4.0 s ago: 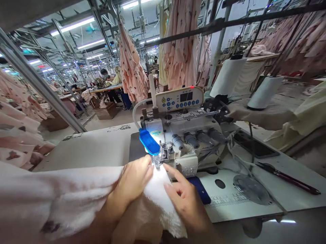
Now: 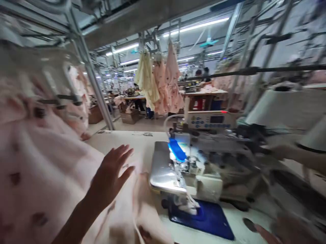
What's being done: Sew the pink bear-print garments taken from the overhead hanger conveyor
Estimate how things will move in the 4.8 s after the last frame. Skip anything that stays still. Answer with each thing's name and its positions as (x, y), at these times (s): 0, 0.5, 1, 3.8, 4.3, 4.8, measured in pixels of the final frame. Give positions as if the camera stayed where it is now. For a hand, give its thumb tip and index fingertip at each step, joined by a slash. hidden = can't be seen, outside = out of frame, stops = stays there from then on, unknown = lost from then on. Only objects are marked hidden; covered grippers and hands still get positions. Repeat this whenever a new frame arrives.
pink bear-print garment: hidden outside outside outside (75, 200) (104, 177)
left hand: (128, 164)/(130, 149) outside outside unknown

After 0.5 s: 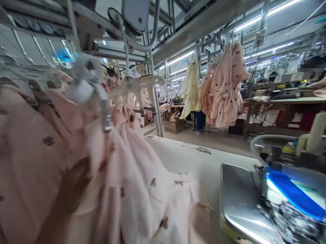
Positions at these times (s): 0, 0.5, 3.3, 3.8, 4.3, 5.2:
pink bear-print garment: (92, 183) (114, 179) (133, 209) (156, 190) (176, 182) (184, 189)
left hand: (91, 157)/(99, 150) (103, 139)/(103, 138) unknown

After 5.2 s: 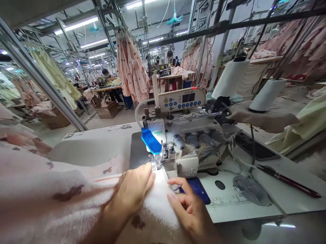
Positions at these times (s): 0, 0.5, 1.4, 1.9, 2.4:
pink bear-print garment: (81, 200) (88, 194) (91, 208) (92, 216) (101, 204)
left hand: (150, 173)/(148, 180) (166, 190)/(161, 174) unknown
right hand: (167, 194)/(165, 188) (166, 196)/(165, 178) unknown

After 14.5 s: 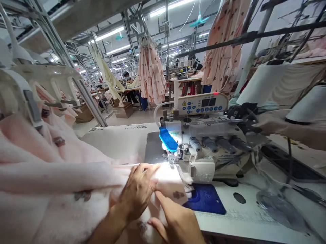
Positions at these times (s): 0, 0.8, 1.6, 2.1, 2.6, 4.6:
pink bear-print garment: (81, 193) (94, 190) (109, 181) (106, 185) (110, 181) (107, 198)
left hand: (154, 179)/(160, 162) (160, 167)/(159, 172) (164, 161)/(162, 166) (165, 161)/(163, 168) unknown
right hand: (160, 208)/(157, 200) (175, 181)/(176, 180) (180, 180)/(176, 168) (180, 189)/(172, 167) (179, 192)/(182, 169) (197, 225)/(182, 226)

